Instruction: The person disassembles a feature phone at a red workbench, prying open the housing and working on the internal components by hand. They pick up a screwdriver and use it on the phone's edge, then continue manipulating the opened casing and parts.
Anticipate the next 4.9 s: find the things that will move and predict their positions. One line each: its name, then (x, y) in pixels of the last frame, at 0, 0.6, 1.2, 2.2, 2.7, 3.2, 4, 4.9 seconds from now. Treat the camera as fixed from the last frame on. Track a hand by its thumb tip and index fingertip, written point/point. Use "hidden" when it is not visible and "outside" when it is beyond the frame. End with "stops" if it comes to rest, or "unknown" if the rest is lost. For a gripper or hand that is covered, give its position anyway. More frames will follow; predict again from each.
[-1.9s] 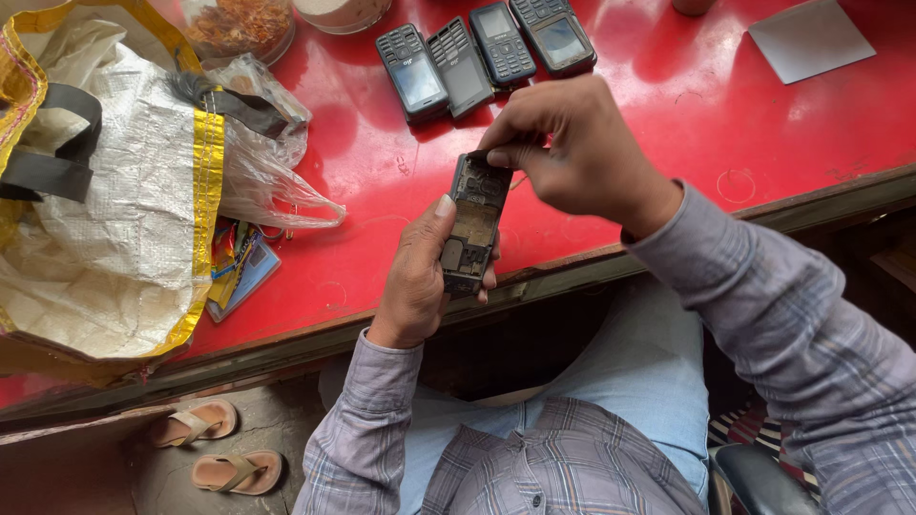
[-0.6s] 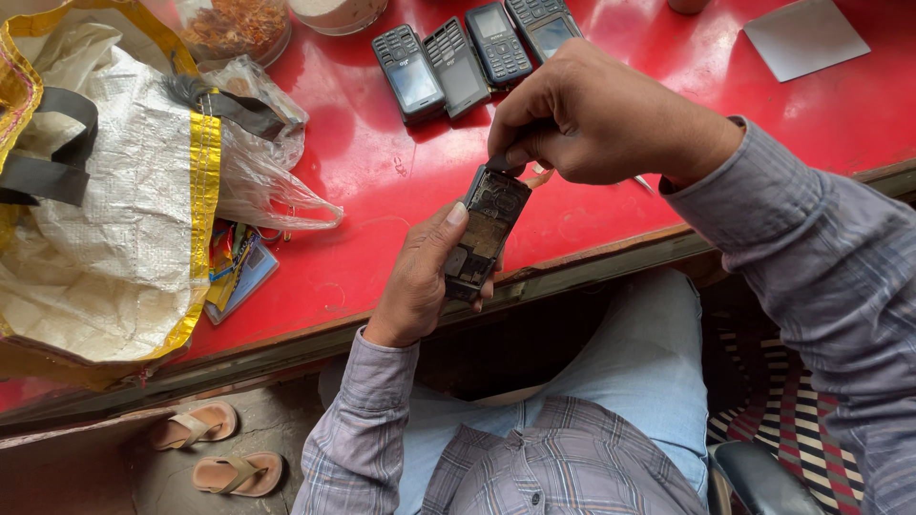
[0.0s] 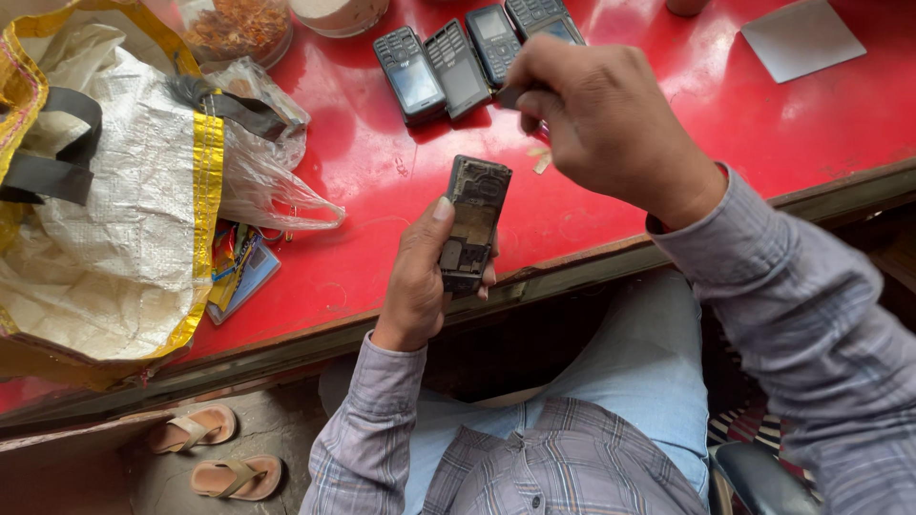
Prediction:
opened black feature phone: (472, 225) (469, 224) (464, 216) (451, 194) (455, 192) (452, 184) (427, 187) (434, 186)
thin flat metal pry tool: (511, 97) (548, 205) hidden (546, 216) (542, 211) (524, 195) hidden (496, 229)
left hand: (437, 201)/(485, 215) (433, 208)/(482, 210) (421, 206)/(477, 212) (462, 222)/(459, 184) (468, 225)/(457, 185) (451, 211)/(457, 177) (405, 192)/(436, 164) (416, 195)/(445, 165)
right hand: (527, 98)/(518, 86) (487, 212)/(492, 160) (487, 199)/(489, 146) (487, 255)/(488, 201) (486, 247)/(487, 192) (471, 248)/(485, 204) (558, 184)/(511, 150) (524, 221)/(510, 216)

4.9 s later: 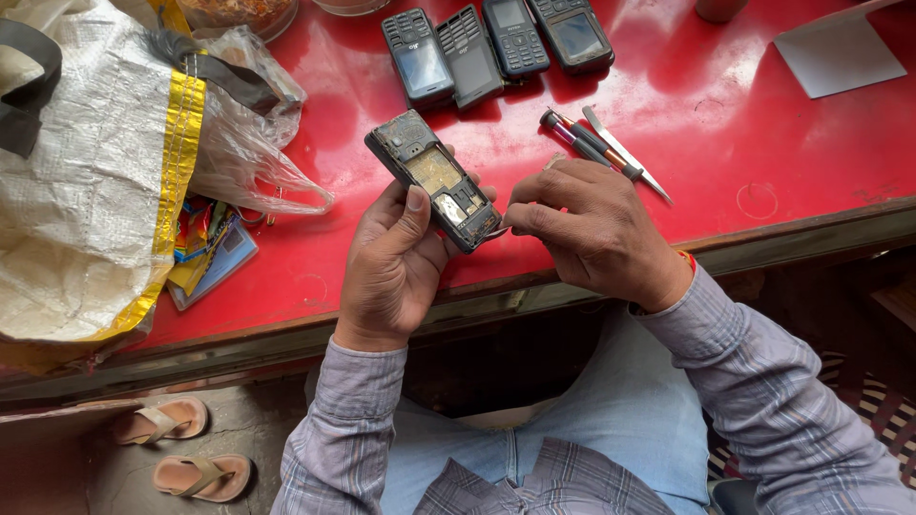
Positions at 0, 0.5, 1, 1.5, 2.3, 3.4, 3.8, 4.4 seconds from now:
opened black feature phone: (434, 180) (442, 186) (443, 186) (428, 186) (442, 194) (441, 200) (443, 199) (450, 209)
thin flat metal pry tool: (497, 232) (504, 236) (504, 237) (505, 229) (501, 243) (519, 232) (652, 152) (502, 245)
left hand: (414, 188)/(447, 159) (429, 192)/(456, 172) (433, 195)/(456, 172) (424, 193)/(440, 171) (431, 195)/(454, 179) (440, 214)/(440, 174) (453, 223)/(445, 173) (472, 245)/(442, 172)
right hand: (528, 225)/(513, 219) (532, 225)/(515, 223) (535, 226)/(515, 221) (526, 232)/(519, 209) (511, 241)/(511, 231) (565, 246)/(542, 218) (632, 141)/(617, 136) (524, 248)/(513, 228)

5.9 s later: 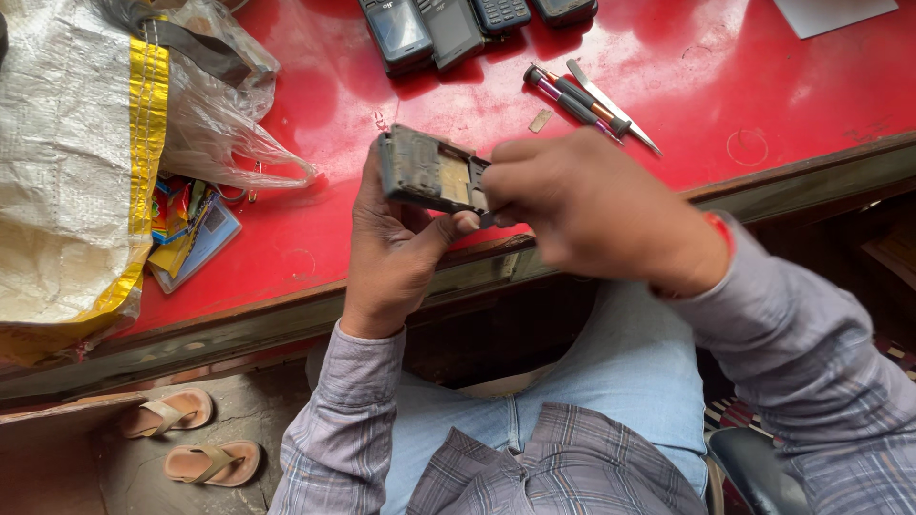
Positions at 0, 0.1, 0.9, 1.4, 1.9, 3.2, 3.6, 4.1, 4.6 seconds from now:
opened black feature phone: (441, 175) (435, 171) (449, 202) (452, 207) (455, 208) (462, 213) (462, 215) (461, 214) (465, 221)
left hand: (475, 216)/(431, 144) (472, 212)/(431, 142) (485, 244)/(434, 177) (489, 247)/(438, 171) (493, 249)/(442, 180) (499, 243)/(452, 181) (499, 248)/(453, 182) (497, 246)/(452, 183) (495, 247)/(459, 187)
right hand: (523, 212)/(503, 206) (524, 212)/(509, 206) (557, 230)/(517, 208) (546, 237)/(508, 216) (551, 238)/(510, 214) (548, 233)/(506, 218) (549, 228)/(512, 223) (540, 242)/(506, 217) (553, 254)/(514, 232)

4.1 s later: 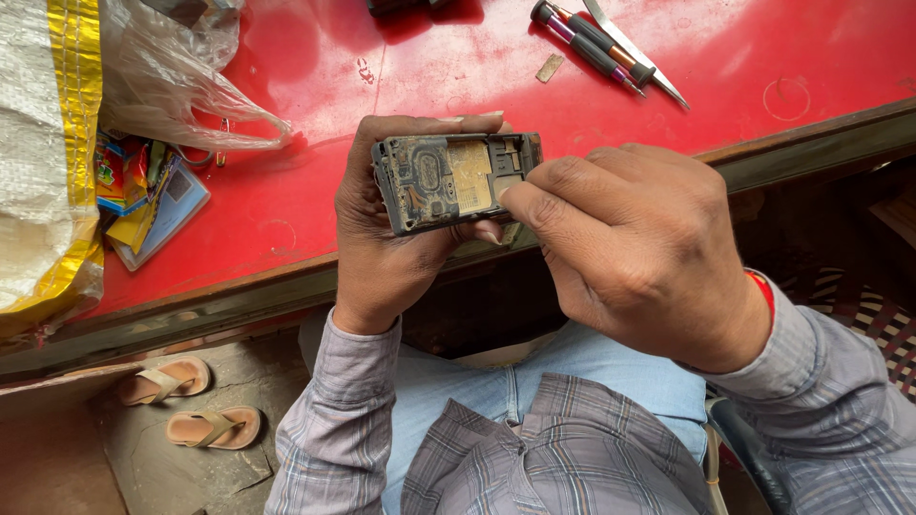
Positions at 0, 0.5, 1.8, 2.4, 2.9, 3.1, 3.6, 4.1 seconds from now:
opened black feature phone: (458, 180) (462, 188) (450, 162) (447, 159) (439, 150) (442, 153) stops
thin flat metal pry tool: hidden hidden hidden hidden (478, 173) (486, 174) (488, 157) (493, 155)
left hand: (499, 215)/(448, 144) (496, 216)/(456, 148) (491, 193)/(439, 135) (494, 191)/(440, 139) (483, 173)/(416, 131) (494, 175)/(425, 132) (500, 188)/(431, 140) (485, 186)/(405, 132)
right hand: (548, 213)/(510, 185) (562, 225)/(519, 201) (518, 206)/(496, 177) (521, 206)/(501, 169) (497, 197)/(492, 154) (518, 188)/(503, 165) (530, 191)/(510, 170) (525, 198)/(504, 150)

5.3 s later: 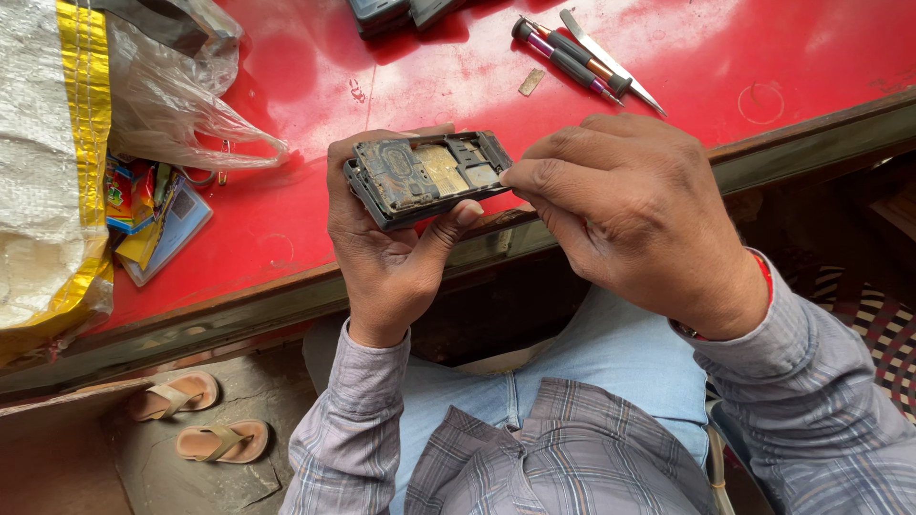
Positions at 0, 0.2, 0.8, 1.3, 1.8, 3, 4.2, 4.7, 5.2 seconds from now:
opened black feature phone: (429, 176) (429, 177) (434, 175) (433, 174) (431, 171) (436, 161) (437, 153) stops
thin flat metal pry tool: hidden hidden (503, 188) hidden hidden (525, 151) (564, 98) (521, 182) (511, 183)
left hand: (477, 206)/(405, 154) (477, 207)/(404, 153) (479, 209)/(412, 154) (478, 206)/(412, 157) (476, 200)/(406, 143) (474, 197)/(427, 131) (451, 181)/(418, 120) (457, 186)/(416, 132) (459, 186)/(421, 143)
right hand: (543, 198)/(524, 181) (544, 197)/(522, 184) (533, 191)/(517, 177) (540, 211)/(515, 185) (531, 203)/(513, 181) (478, 212)/(449, 129) (551, 141)/(552, 85) (552, 183)/(536, 158) (540, 186)/(530, 167)

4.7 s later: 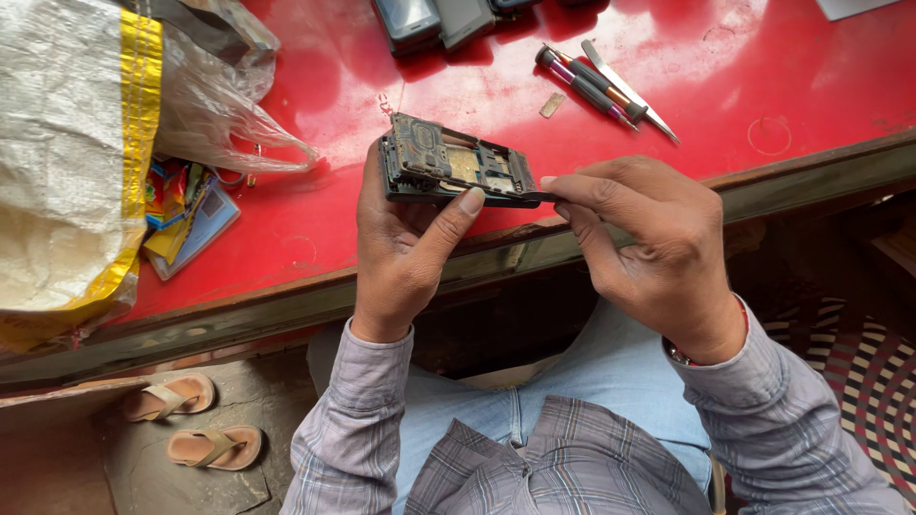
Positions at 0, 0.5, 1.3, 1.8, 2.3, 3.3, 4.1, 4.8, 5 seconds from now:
opened black feature phone: (459, 166) (460, 166) (462, 164) (463, 174) (463, 181) (465, 185) stops
left hand: (475, 199)/(439, 146) (478, 199)/(443, 156) (501, 196)/(447, 153) (503, 196)/(440, 156) (508, 198)/(445, 161) (508, 204)/(440, 162) (509, 200)/(440, 169) (507, 196)/(440, 168) (508, 193)/(441, 165)
right hand: (568, 200)/(555, 175) (557, 202)/(548, 184) (548, 206)/(545, 185) (557, 209)/(542, 187) (571, 205)/(542, 187) (573, 206)/(545, 187) (564, 211)/(545, 177) (566, 207)/(545, 177) (555, 200)/(547, 167)

